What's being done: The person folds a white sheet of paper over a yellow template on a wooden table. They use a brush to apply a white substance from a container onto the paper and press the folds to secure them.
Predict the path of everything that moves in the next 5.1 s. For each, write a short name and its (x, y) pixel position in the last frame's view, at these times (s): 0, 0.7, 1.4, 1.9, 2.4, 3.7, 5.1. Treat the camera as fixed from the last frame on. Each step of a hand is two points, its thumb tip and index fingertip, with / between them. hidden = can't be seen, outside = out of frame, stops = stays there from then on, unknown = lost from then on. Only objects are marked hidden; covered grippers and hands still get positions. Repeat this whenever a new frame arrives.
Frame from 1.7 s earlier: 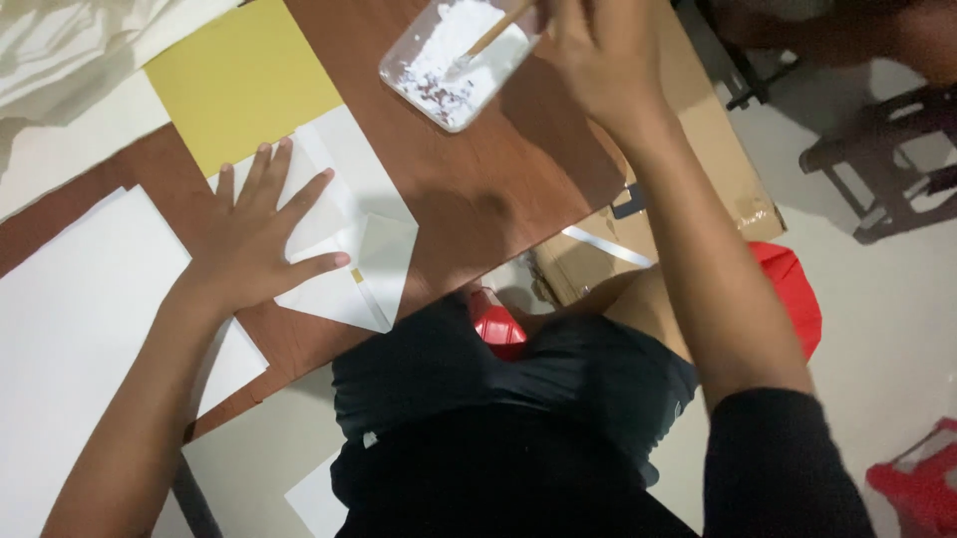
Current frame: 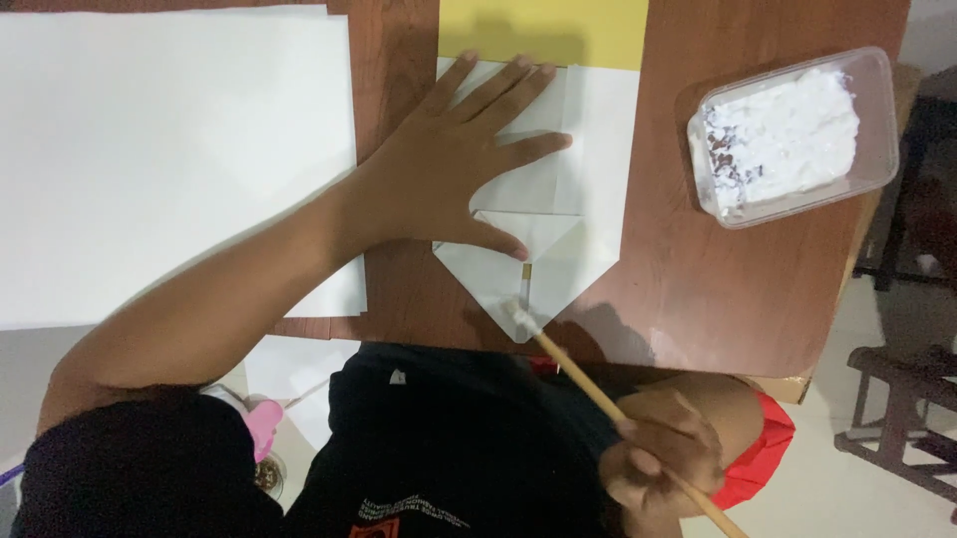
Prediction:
wooden-handled glue brush: (628, 427) (636, 437) (738, 475) (680, 446) (678, 452) outside (904, 143)
left hand: (530, 264)/(565, 138) (528, 262)/(565, 134) (530, 262)/(567, 136) (530, 262)/(567, 136) (532, 261)/(569, 136) (520, 224)/(548, 228) (460, 342)/(512, 277)
right hand: (633, 444)/(639, 436) (628, 469)/(640, 434) (718, 457)/(704, 449) (688, 462)/(669, 452) (671, 450)/(659, 432) outside (531, 348)/(549, 318)

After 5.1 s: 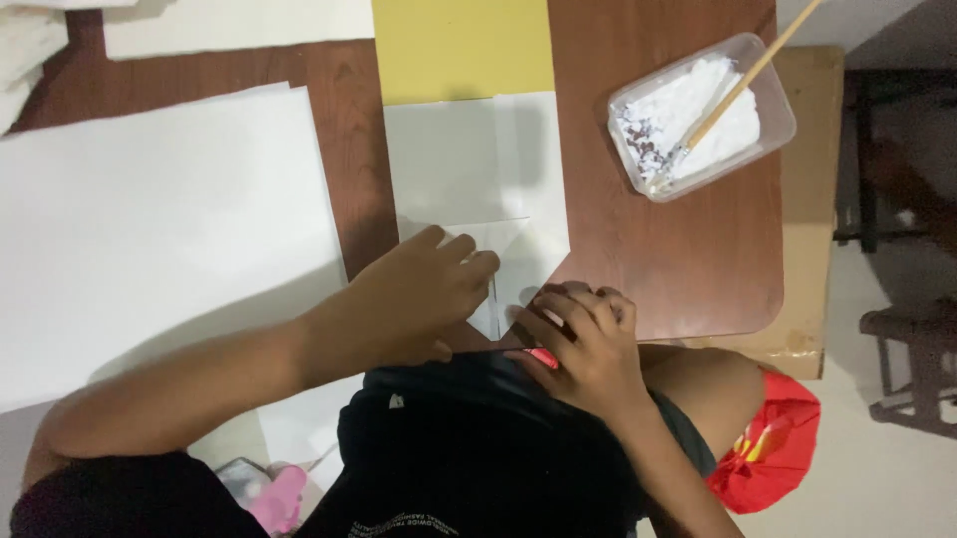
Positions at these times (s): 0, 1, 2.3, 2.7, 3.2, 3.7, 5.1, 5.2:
folded white paper bag: (478, 206) (476, 246) (482, 236) (483, 232) (484, 231) (486, 229) (482, 233) (482, 236)
yellow template sheet: (464, 48) (470, 86) (480, 86) stops
left hand: (445, 354)/(481, 286) (454, 348)/(456, 328) (462, 325)/(446, 327) (459, 323)/(443, 326) (466, 306)/(441, 328) (476, 292)/(438, 320) (450, 333)/(465, 259) (451, 331)/(466, 260)
right hand: (507, 346)/(516, 314) (517, 343)/(522, 340) (516, 325)/(527, 329) (513, 307)/(523, 317) (508, 304)/(523, 312) (508, 297)/(527, 308) (510, 317)/(520, 256) (492, 304)/(503, 248)

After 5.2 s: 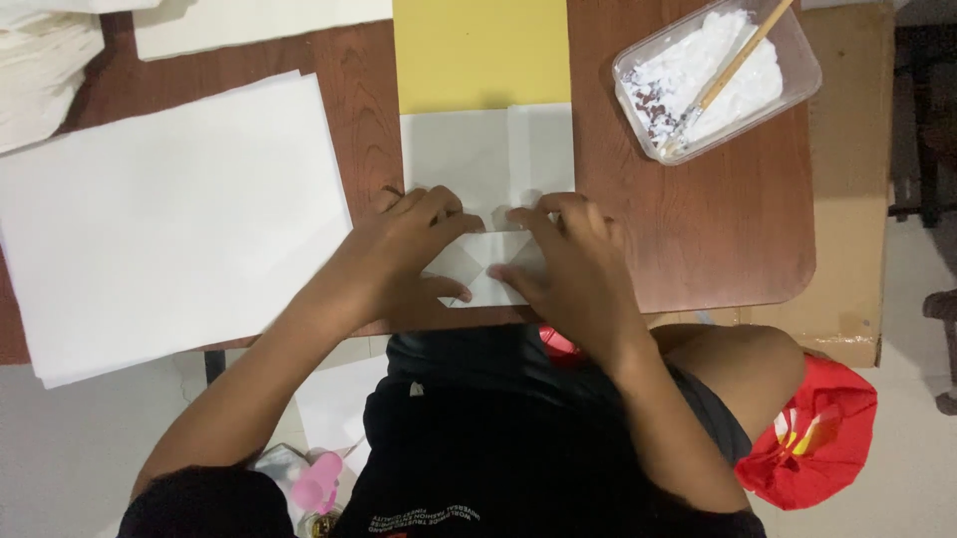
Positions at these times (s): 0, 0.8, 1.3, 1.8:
folded white paper bag: (489, 205) (492, 207) (518, 277) (549, 381)
yellow template sheet: (481, 52) (481, 55) (480, 117) (401, 220)
left hand: (462, 301)/(475, 230) (483, 334)/(473, 286) (491, 402)/(504, 384) (359, 343)/(379, 293)
right hand: (501, 272)/(510, 216) (514, 325)/(518, 302) (547, 360)/(537, 355) (595, 438)/(626, 374)

